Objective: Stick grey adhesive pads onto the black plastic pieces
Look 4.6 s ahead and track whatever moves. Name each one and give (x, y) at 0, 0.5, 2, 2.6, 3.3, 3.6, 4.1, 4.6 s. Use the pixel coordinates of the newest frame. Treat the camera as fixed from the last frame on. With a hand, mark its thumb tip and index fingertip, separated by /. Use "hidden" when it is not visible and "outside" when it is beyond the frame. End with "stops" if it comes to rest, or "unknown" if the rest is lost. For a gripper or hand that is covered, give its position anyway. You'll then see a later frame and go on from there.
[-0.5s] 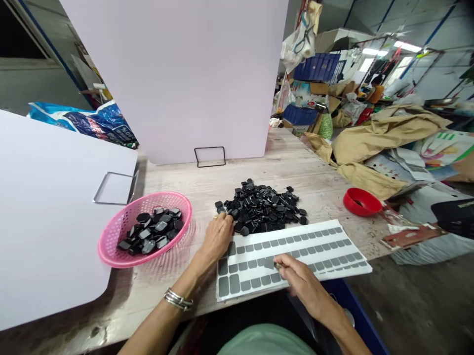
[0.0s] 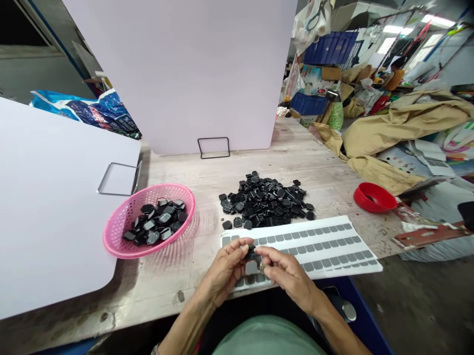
grey adhesive pad: (252, 267) (260, 286) (255, 267) hidden hidden hidden hidden hidden
black square plastic piece: (251, 252) (258, 262) (255, 269) hidden hidden hidden hidden hidden
grey adhesive pad: (237, 279) (237, 279) (237, 279) (237, 279) (237, 276) (240, 270) (260, 263) (259, 260)
black square plastic piece: (227, 225) (227, 225) (227, 225) (227, 225) (227, 225) (227, 225) (227, 225) (234, 235)
left hand: (251, 245)/(253, 241) (257, 260)/(259, 254) (266, 279)/(263, 260) (222, 268)/(227, 264) (228, 303)/(247, 307) unknown
right hand: (267, 267)/(255, 251) (274, 284)/(258, 259) (274, 269)/(262, 266) (272, 261)/(265, 261) (250, 273)/(247, 276) (251, 267)/(254, 273) (272, 264)/(269, 271) (270, 261)/(263, 260)

